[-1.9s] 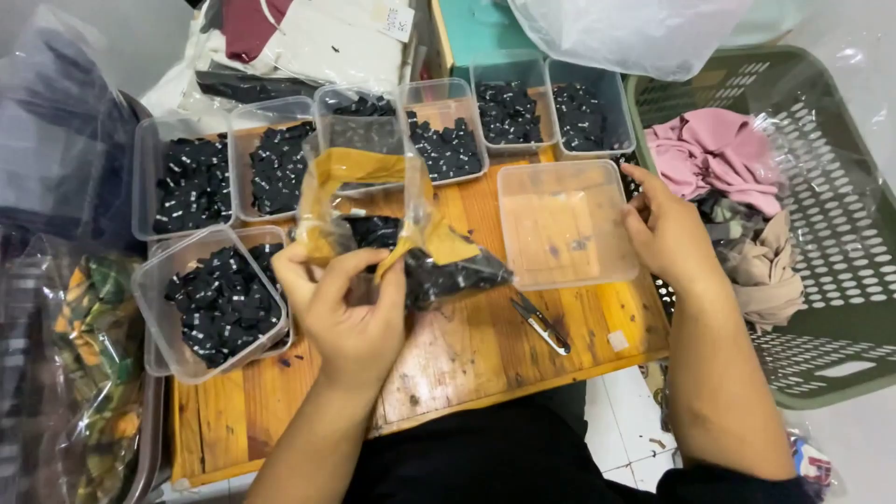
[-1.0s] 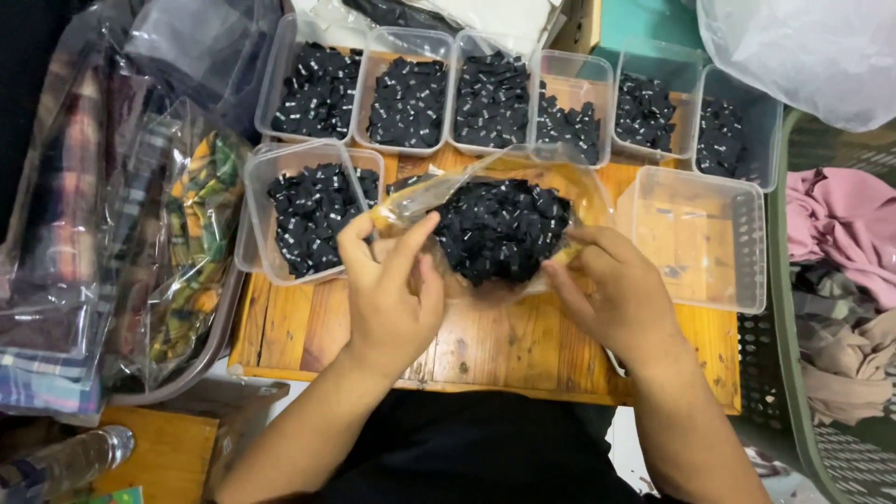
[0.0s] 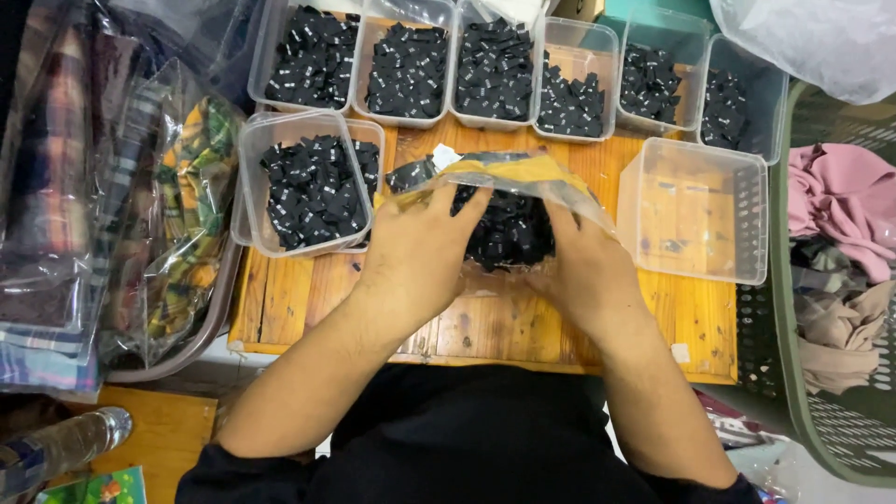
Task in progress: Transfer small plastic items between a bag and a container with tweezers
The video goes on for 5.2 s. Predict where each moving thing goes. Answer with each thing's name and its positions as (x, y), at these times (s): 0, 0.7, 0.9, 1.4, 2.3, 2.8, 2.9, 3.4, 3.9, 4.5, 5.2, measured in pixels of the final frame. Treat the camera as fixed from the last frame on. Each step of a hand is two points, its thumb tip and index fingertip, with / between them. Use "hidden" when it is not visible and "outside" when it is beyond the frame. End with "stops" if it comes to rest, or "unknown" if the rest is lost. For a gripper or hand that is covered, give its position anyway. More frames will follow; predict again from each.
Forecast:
clear plastic bag with yellow tape: (501, 213) (503, 201) (507, 197) (503, 192) (507, 180) (507, 180) (507, 180) (507, 180) (507, 180) (498, 179) (493, 175)
single small black label: hidden hidden hidden (515, 225) (528, 222) (532, 236) (531, 237) (523, 239) (524, 239) hidden hidden
left hand: (455, 280)/(482, 190) (478, 245)/(508, 220) (496, 255)/(510, 221) (504, 231)/(504, 230) (522, 215)/(527, 203) (522, 237)/(526, 232) (516, 234)/(524, 233) (521, 238)/(519, 220) (530, 243)/(528, 223) (455, 189)/(470, 195) (453, 197)/(471, 211)
right hand: (521, 278)/(540, 189) (524, 238)/(525, 229) (528, 235)/(527, 226) (522, 242)/(523, 225) (533, 238)/(540, 217) (533, 235)/(543, 240) (531, 240)/(538, 245) (552, 248)/(555, 226) (543, 251)/(562, 224) (497, 231)/(498, 176) (520, 227)/(503, 194)

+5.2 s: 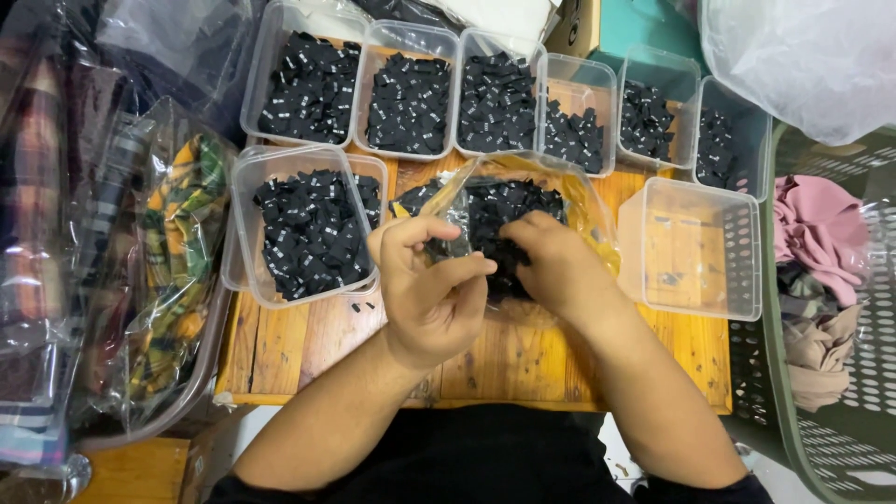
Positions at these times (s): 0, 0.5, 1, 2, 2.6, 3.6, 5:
handful of small black labels: (510, 249) (544, 240) (530, 258) (641, 248) (670, 261) (682, 255) (682, 255)
left hand: (470, 258)/(491, 275) (474, 260)/(494, 280) (471, 266)/(491, 287) (485, 268)/(495, 277) (484, 261)/(498, 279) (466, 255)/(500, 263) (473, 272)/(502, 294)
right hand: (521, 267)/(504, 234) (537, 247)/(526, 220) (537, 264)/(517, 237) (641, 272)/(649, 239) (675, 271)/(675, 237) (493, 268)/(471, 188) (467, 282)/(474, 200)

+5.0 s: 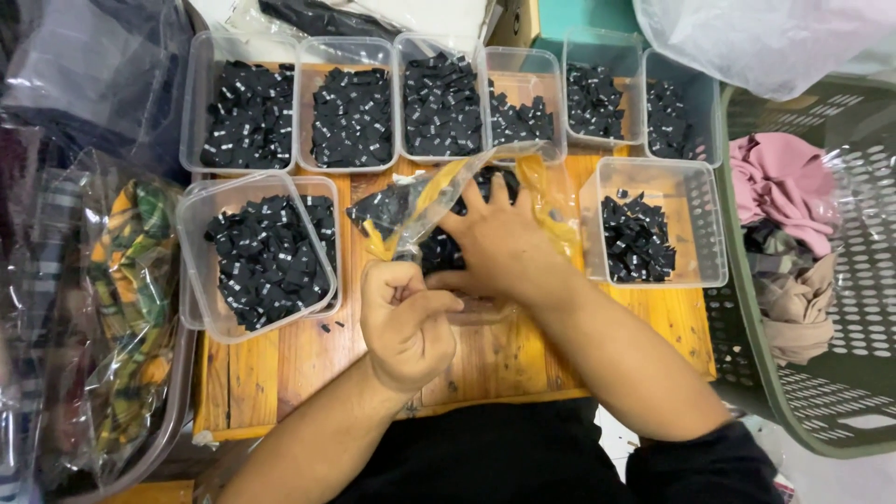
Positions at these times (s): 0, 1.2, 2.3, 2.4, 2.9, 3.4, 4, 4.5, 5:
handful of small black labels: hidden hidden hidden (467, 227) (472, 224) (622, 194) (635, 219) hidden hidden
left hand: (426, 288)/(459, 306) (420, 282)/(461, 302) (421, 279)/(438, 275) (419, 278)/(433, 275) (422, 272)/(428, 271) (434, 276)/(422, 268) (434, 272)/(419, 269) (427, 276)/(426, 270) (428, 275)/(426, 271)
right hand: (434, 293)/(431, 209) (440, 263)/(448, 248) (455, 260)/(446, 229) (456, 249)/(450, 216) (456, 245)/(450, 217) (598, 215)/(613, 190) (627, 230)/(629, 202) (650, 218)/(629, 177) (632, 209)/(644, 175)

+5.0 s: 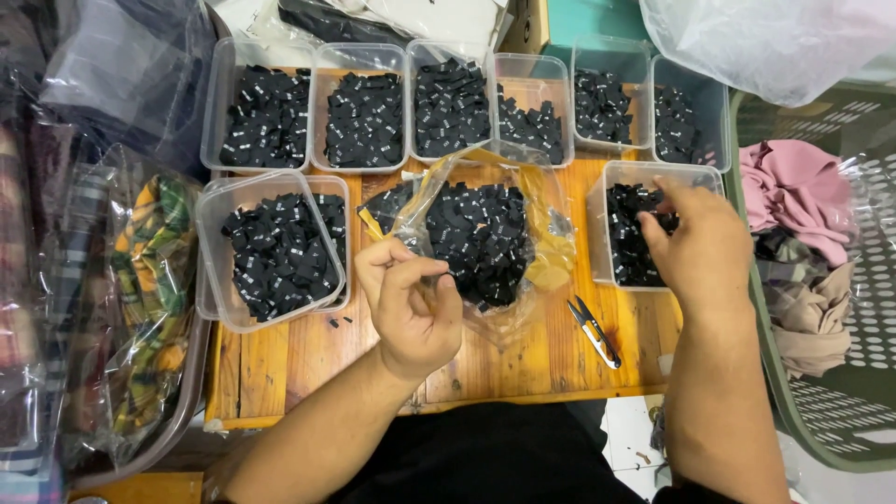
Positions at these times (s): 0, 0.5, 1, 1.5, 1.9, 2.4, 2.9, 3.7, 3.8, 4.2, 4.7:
clear plastic bag with yellow tape: (472, 238) (479, 235) (480, 231) (481, 221) (486, 228) (495, 227) (485, 228) (481, 231) (484, 232) (500, 234) (500, 234)
handful of small black labels: hidden hidden hidden hidden hidden hidden (488, 233) (542, 229) (586, 222) (690, 210) (673, 218)
left hand: (442, 273)/(441, 269) (442, 270)/(441, 269) (446, 269)/(440, 269) (439, 278)/(454, 275) (437, 279)/(458, 279) (435, 268)/(462, 280) (437, 271)/(461, 276) (441, 281)/(459, 281) stops
right hand: (644, 215)/(656, 182) (653, 221)/(651, 201) (666, 243)/(667, 224) (491, 297)/(451, 232) (506, 291)/(471, 224) (505, 270)/(472, 213) (482, 230)/(460, 219) (529, 229)/(517, 196) (572, 210)/(570, 179) (691, 205)/(692, 180) (711, 231)/(689, 187)

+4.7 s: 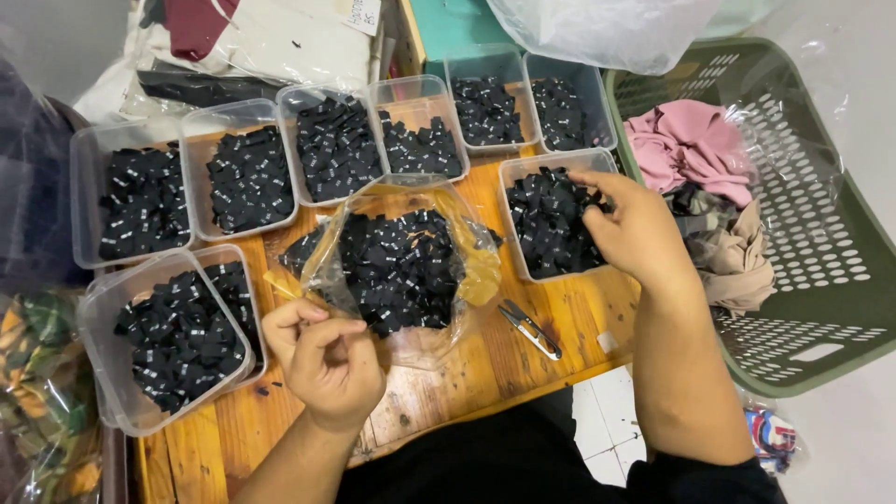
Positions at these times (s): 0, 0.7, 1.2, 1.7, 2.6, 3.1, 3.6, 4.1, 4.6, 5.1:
clear plastic bag with yellow tape: (395, 266) (389, 269) (380, 272) (385, 272) (366, 270) (369, 277) (381, 254) (388, 243) (435, 261) (434, 289)
left hand: (345, 320)/(360, 327) (347, 328)/(359, 334) (342, 330)/(355, 333) (342, 326)/(355, 334) (336, 322)/(355, 330) (308, 347)/(270, 326) (320, 298)/(298, 272) (319, 312)/(271, 275) (290, 258)/(290, 235) (291, 269)/(293, 258)
right hand: (597, 213)/(570, 176) (541, 229)/(538, 189) (549, 225)/(537, 200) (547, 247)/(541, 230) (378, 329)/(340, 258) (385, 286)/(370, 262) (362, 280)/(352, 282) (388, 262)/(377, 273) (532, 205)/(465, 241) (381, 338)/(343, 265)

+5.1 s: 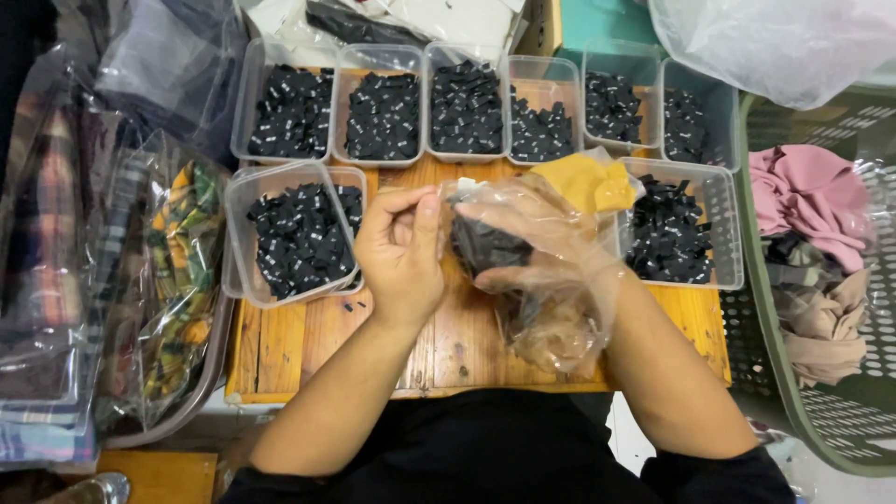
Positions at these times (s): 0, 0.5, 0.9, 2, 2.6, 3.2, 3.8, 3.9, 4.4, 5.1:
clear plastic bag with yellow tape: (543, 255) (532, 242) (532, 246) (530, 247) (515, 236) (495, 239) (482, 222) (480, 227) (481, 232) (496, 237)
handful of small black labels: hidden hidden hidden hidden hidden hidden (477, 242) (484, 231) (511, 220) (636, 216)
left hand: (425, 198)/(429, 189) (415, 197)/(419, 186) (420, 204)/(424, 195) (445, 212)/(460, 175) (413, 205)/(434, 172) (403, 205)/(424, 191) (384, 198)/(430, 199) (386, 199)/(420, 190) (387, 195)/(437, 204) (392, 192)/(425, 197)
right hand: (474, 288)/(458, 212) (499, 254)/(488, 221) (472, 261)/(459, 217) (469, 288)/(449, 213) (472, 304)/(440, 225) (500, 323)/(442, 248) (470, 251)/(457, 253) (483, 248)/(448, 234) (495, 257)/(492, 228) (613, 223)/(630, 187)

